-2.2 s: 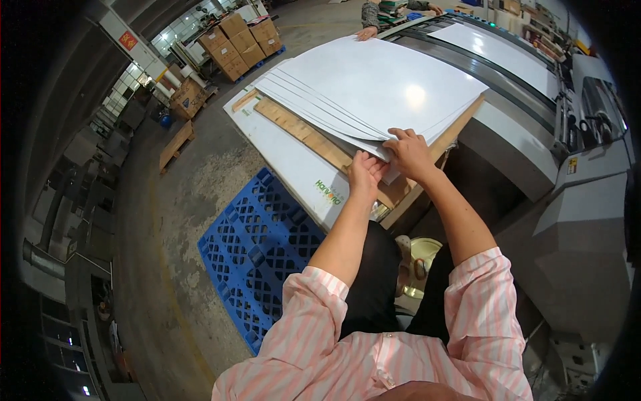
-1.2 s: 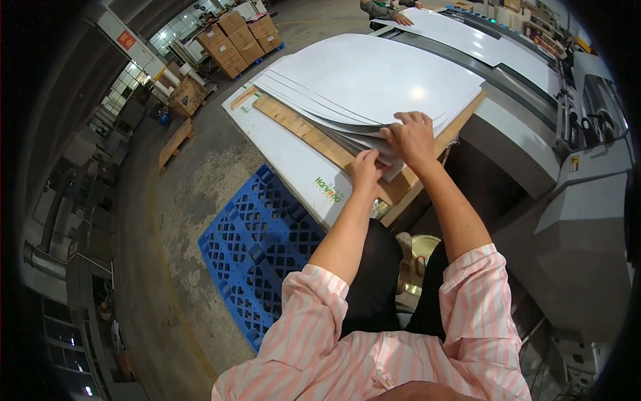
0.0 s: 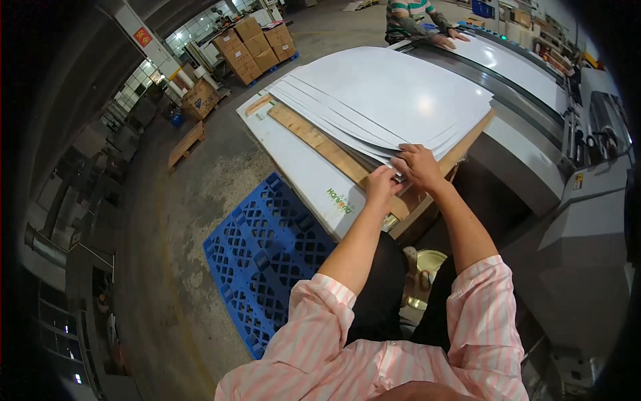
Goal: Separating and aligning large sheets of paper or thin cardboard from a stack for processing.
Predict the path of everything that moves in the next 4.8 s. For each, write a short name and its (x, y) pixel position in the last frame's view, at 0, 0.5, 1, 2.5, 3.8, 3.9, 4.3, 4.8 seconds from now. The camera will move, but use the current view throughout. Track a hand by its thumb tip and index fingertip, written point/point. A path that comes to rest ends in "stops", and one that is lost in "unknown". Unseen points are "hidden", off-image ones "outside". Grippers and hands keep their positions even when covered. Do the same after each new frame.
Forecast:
left hand: (393, 169)/(398, 171) (385, 160)/(393, 160) (396, 174)/(398, 168) (386, 166)/(382, 161) (390, 167)/(394, 168) (386, 166)/(391, 163) (389, 169)/(385, 156) (388, 164)/(376, 160)
right hand: (397, 164)/(397, 159) (394, 153)/(396, 145) (396, 151)/(396, 149) (398, 151)/(406, 149) (394, 166)/(393, 159) (395, 167)/(393, 158) (400, 157)/(398, 154) (401, 156)/(400, 152)

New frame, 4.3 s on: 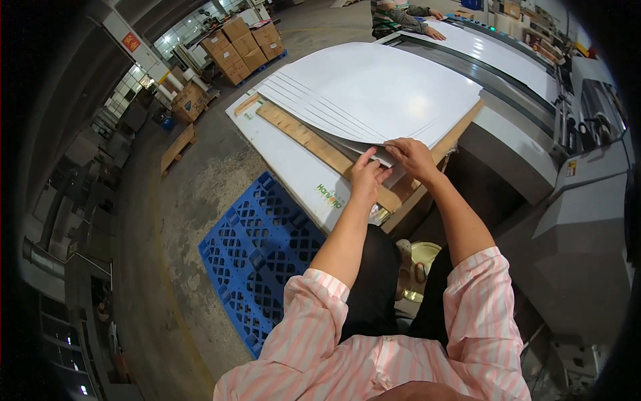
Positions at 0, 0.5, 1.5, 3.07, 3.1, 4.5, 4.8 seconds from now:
left hand: (379, 162)/(375, 149) (378, 157)/(366, 153) (375, 157)/(381, 160) (378, 158)/(385, 160) (378, 158)/(385, 160) (382, 166)/(386, 164) (384, 167)/(387, 165)

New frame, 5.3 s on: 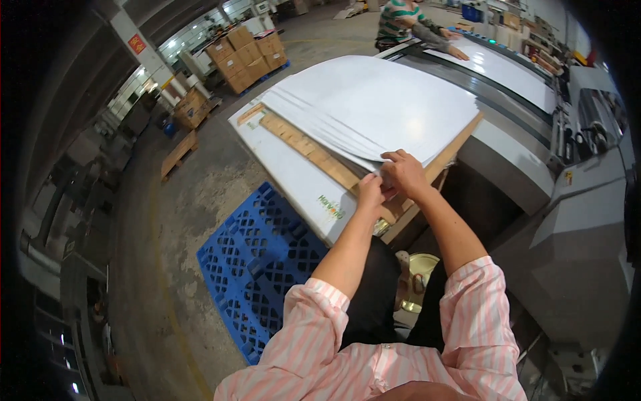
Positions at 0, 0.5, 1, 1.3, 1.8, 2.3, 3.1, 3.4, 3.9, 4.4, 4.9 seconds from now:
stack of large white sheets: (371, 112) (383, 108) (393, 109) (372, 113) (366, 113) (359, 111) (368, 112) (378, 110) (375, 111) (385, 115) (391, 114)
left hand: (382, 178)/(385, 175) (360, 166)/(369, 168) (360, 167)/(355, 162) (351, 167)/(351, 163) (377, 173)/(381, 176) (379, 175)/(382, 176) (373, 177)/(374, 176) (376, 177)/(380, 177) (371, 176)/(374, 176) (364, 173)/(368, 171) (361, 171)/(365, 171)
right hand: (391, 178)/(382, 166) (375, 181)/(375, 169) (375, 171)/(372, 164) (361, 172)/(361, 166) (386, 164)/(382, 157) (384, 166)/(381, 161) (381, 176)/(375, 166) (381, 172)/(380, 166) (377, 173)/(375, 168) stops

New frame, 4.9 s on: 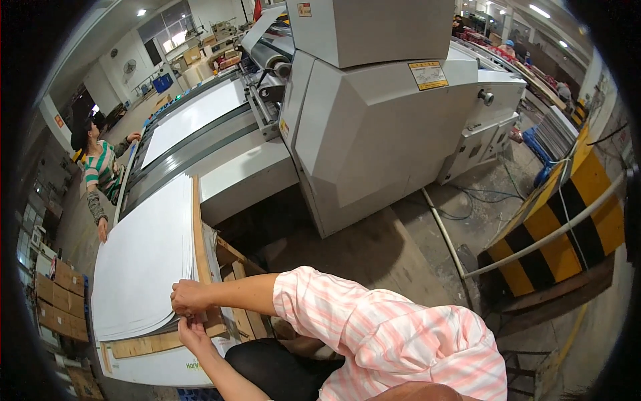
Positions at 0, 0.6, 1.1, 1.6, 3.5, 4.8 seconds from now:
stack of large white sheets: (148, 263) (147, 264) (139, 273) (141, 276) (127, 287) (134, 283)
right hand: (185, 313)/(184, 310) (187, 314)/(186, 310) (190, 313)/(185, 310) (186, 310)/(188, 306) (166, 294)/(168, 290) (178, 294)/(178, 293)

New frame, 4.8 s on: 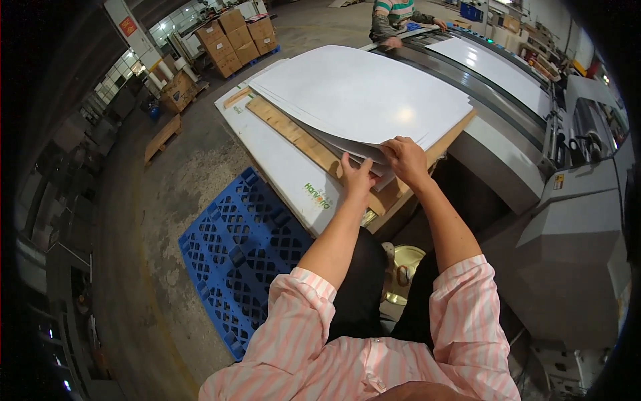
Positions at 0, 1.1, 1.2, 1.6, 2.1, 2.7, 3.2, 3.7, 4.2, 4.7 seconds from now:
left hand: (370, 160)/(361, 154) (366, 157)/(375, 160) (364, 156)/(375, 160) (375, 170)/(376, 161) (364, 160)/(366, 158) (369, 162)/(371, 158) (368, 162)/(372, 162) (367, 160)/(373, 161) (374, 168)/(376, 161) (371, 162)/(371, 158)
right hand: (387, 150)/(386, 149) (382, 159)/(386, 158) (381, 160)/(384, 157) (391, 140)/(392, 141) (389, 163)/(392, 162) (381, 153)/(387, 155) (386, 146)/(393, 150) (380, 164)/(385, 162) (384, 162)/(387, 161) (387, 157)/(390, 157)

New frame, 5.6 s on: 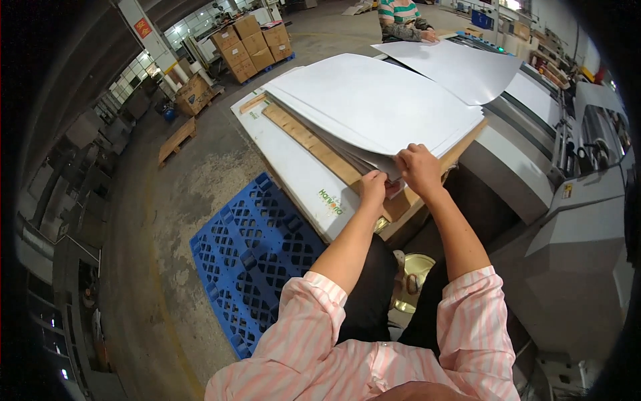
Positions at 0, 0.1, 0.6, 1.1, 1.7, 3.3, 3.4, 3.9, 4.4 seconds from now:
stack of large white sheets: (375, 106) (375, 108) (379, 107) (379, 108) (382, 109) (386, 110) (387, 110) (386, 109) (387, 104)
left hand: (386, 174)/(391, 174) (385, 174)/(391, 174) (386, 171)/(391, 168) (384, 171)/(384, 167) (385, 175)/(389, 174) (374, 175)/(375, 176) (368, 175)/(370, 176) (377, 169)/(371, 166) (383, 172)/(385, 175)

